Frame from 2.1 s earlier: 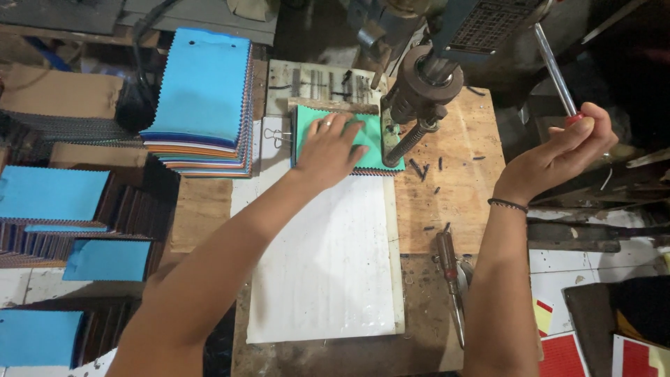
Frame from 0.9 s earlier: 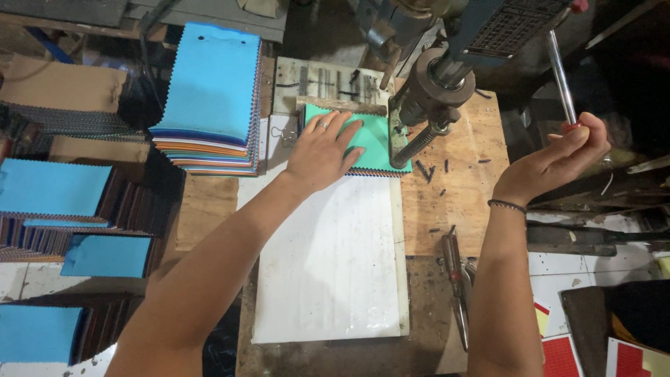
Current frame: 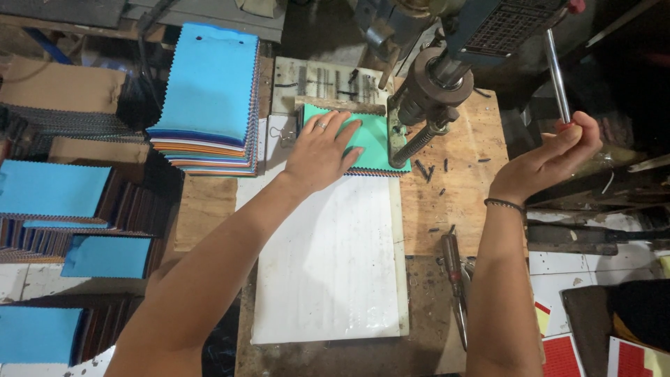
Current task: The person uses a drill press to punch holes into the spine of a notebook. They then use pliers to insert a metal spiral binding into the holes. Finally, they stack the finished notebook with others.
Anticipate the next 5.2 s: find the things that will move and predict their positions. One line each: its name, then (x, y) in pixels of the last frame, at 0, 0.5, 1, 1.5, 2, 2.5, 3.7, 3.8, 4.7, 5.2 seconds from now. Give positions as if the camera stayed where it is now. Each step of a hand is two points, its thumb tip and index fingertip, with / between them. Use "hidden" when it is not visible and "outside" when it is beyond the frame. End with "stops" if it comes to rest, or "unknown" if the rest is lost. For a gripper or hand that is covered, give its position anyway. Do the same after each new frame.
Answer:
drill press feed handle with red knobs: (557, 78) (556, 78) (555, 77) (553, 77) (552, 77) (550, 78) (537, 68) (546, 62) (533, 68) (530, 69)
right hand: (580, 135)/(571, 118) (575, 135)/(570, 116) (570, 136)/(573, 113) (565, 137)/(567, 114) (563, 136)/(564, 114) (558, 134)/(558, 114) (527, 97)/(537, 109) (528, 90)/(529, 93) (522, 72)/(516, 109) (518, 70)/(512, 107)

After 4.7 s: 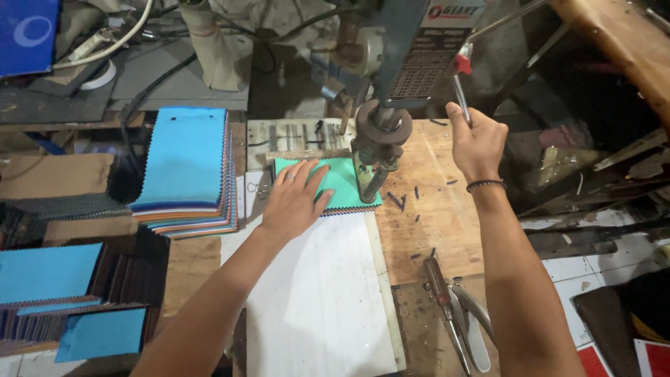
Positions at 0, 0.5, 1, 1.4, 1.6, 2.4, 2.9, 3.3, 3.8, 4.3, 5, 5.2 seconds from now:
drill press feed handle with red knobs: (463, 103) (462, 104) (462, 103) (463, 101) (463, 100) (462, 103) (461, 103) (461, 104) (459, 102) (503, 79) (468, 109) (457, 118)
left hand: (331, 194)/(327, 169) (330, 193)/(325, 169) (330, 193)/(326, 168) (330, 193)/(325, 168) (330, 193)/(325, 168) (330, 190)/(323, 165) (330, 190)/(323, 165) (330, 190)/(323, 165) (329, 187)/(324, 162) (321, 196)/(332, 185) (285, 218)/(300, 194) (270, 215)/(291, 195)
right hand: (454, 107)/(458, 138) (453, 106)/(456, 136) (452, 103)/(453, 133) (453, 102)/(454, 134) (453, 100)/(453, 135) (450, 98)/(456, 133) (452, 99)/(455, 131) (454, 99)/(451, 128) (449, 97)/(453, 130) (518, 82)/(539, 99) unknown

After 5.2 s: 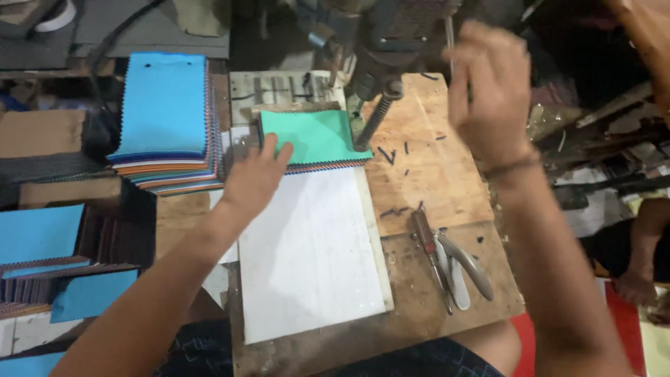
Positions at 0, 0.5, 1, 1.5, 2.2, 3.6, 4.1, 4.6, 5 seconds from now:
green and blue swatch notebook: (312, 139) (316, 143) (303, 234) (300, 271) (308, 286) (305, 290) (309, 281) stops
screwdriver with dark handle: (431, 254) (430, 256) (432, 254) (408, 220) (372, 261) (347, 269) (426, 250) (400, 295) (400, 295)
left hand: (262, 171)/(282, 149) (282, 173)/(292, 151) (314, 291)/(308, 272) (320, 234)/(285, 225) (321, 237)/(301, 215) (323, 246)/(304, 217) (317, 241)/(299, 211) (316, 238)/(299, 209) (319, 242)/(295, 203)
right hand: (463, 68)/(449, 57) (415, 240)/(418, 210) (419, 242)/(418, 213) (410, 238)/(443, 207) (380, 282)/(399, 270) (348, 275)/(354, 275) (421, 245)/(423, 211) (349, 232)/(344, 208) (320, 231)/(320, 218)

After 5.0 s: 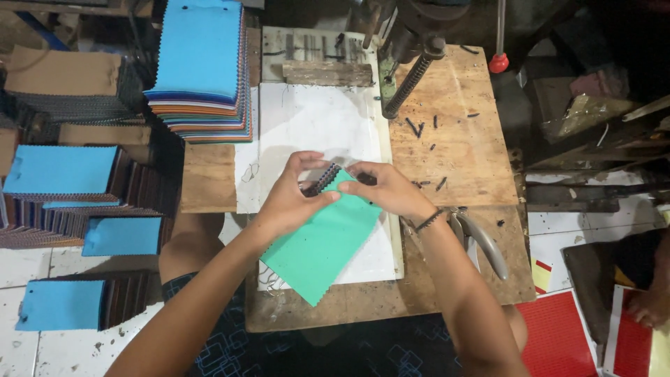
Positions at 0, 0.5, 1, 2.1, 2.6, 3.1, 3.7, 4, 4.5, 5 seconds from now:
green and blue swatch notebook: (321, 235) (331, 228) (322, 200) (340, 209) (334, 217) (339, 213) (341, 215) (342, 210) (341, 211) (338, 215)
black binder clip: (269, 279) (269, 279) (269, 279) (269, 279) (269, 279) (269, 279) (269, 279) (350, 281) (355, 280) (420, 261)
left hand: (340, 196)/(319, 158) (326, 232)/(296, 215) (284, 231)/(263, 206) (309, 203)/(300, 174) (326, 254)/(295, 214) (328, 253)/(300, 215) (328, 243)/(331, 209) (376, 232)/(368, 190) (378, 234)/(368, 189) (295, 236)/(288, 214)
right hand: (341, 187)/(342, 176) (353, 176)/(355, 173) (366, 167)/(357, 146) (370, 172)/(377, 141) (319, 199)/(335, 148) (310, 211)/(318, 165) (376, 279)/(362, 291) (348, 280)/(331, 295) (353, 295)/(341, 312) (434, 247)/(439, 249)

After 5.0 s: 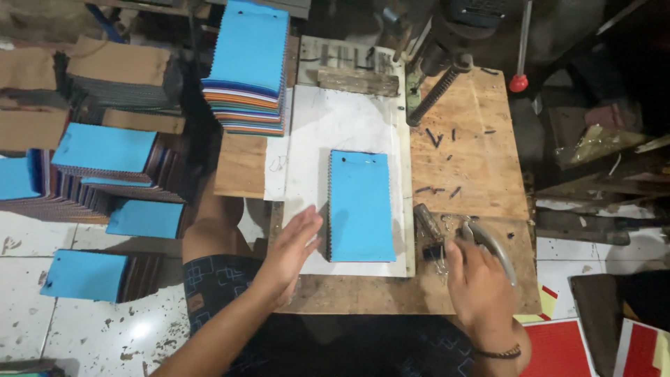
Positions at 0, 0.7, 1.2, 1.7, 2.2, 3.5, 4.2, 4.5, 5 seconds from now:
green and blue swatch notebook: (360, 206) (362, 205) (360, 209) (273, 40) (251, 32) (246, 30) (254, 32) (245, 38) (203, 94)
tall stack of blue-topped swatch notebooks: (247, 69) (247, 69) (247, 69) (247, 69) (247, 69) (246, 65) (255, 65) (247, 68) (201, 117)
left hand: (321, 220)/(313, 204) (352, 215)/(331, 214) (349, 212)/(330, 209) (249, 38)/(239, 37) (219, 27)/(212, 36) (223, 26)/(233, 42) (203, 58)/(250, 84) (188, 63)/(236, 76) (135, 136)/(159, 136)
right hand: (448, 243)/(451, 249) (375, 214)/(390, 216) (377, 216)/(394, 214) (291, 57)/(310, 52) (268, 41)/(291, 50) (260, 14)/(270, 22) (296, 63)/(278, 72) (285, 64)/(271, 71) (239, 107)/(231, 115)

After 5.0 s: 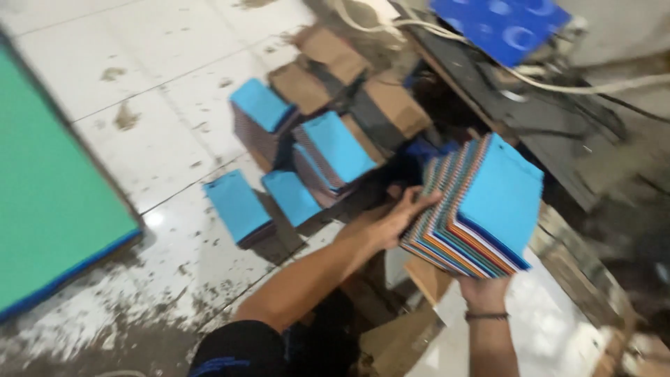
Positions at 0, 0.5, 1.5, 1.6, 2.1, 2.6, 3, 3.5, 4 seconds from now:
green and blue swatch notebook: (498, 201) (345, 176) (207, 212) (205, 196) (221, 213) (220, 210) (221, 217) (221, 214) (219, 203)
tall stack of blue-topped swatch notebooks: (474, 209) (324, 176) (207, 214) (206, 201) (221, 213) (221, 210) (223, 218) (221, 215) (219, 204)
left hand: (446, 194)/(432, 189) (295, 184)/(283, 162) (176, 217)/(189, 216) (186, 214)/(192, 212) (227, 240)/(204, 225) (196, 166)/(202, 168) (206, 174)/(202, 183) (201, 198)/(199, 211) (183, 173)/(200, 190)
right hand: (502, 227)/(476, 215) (390, 173)/(379, 173) (231, 227)/(230, 200) (233, 225)/(227, 202) (266, 213)/(272, 187) (267, 211)/(285, 193) (269, 210)/(284, 194) (272, 207)/(288, 199) (272, 210)/(290, 206)

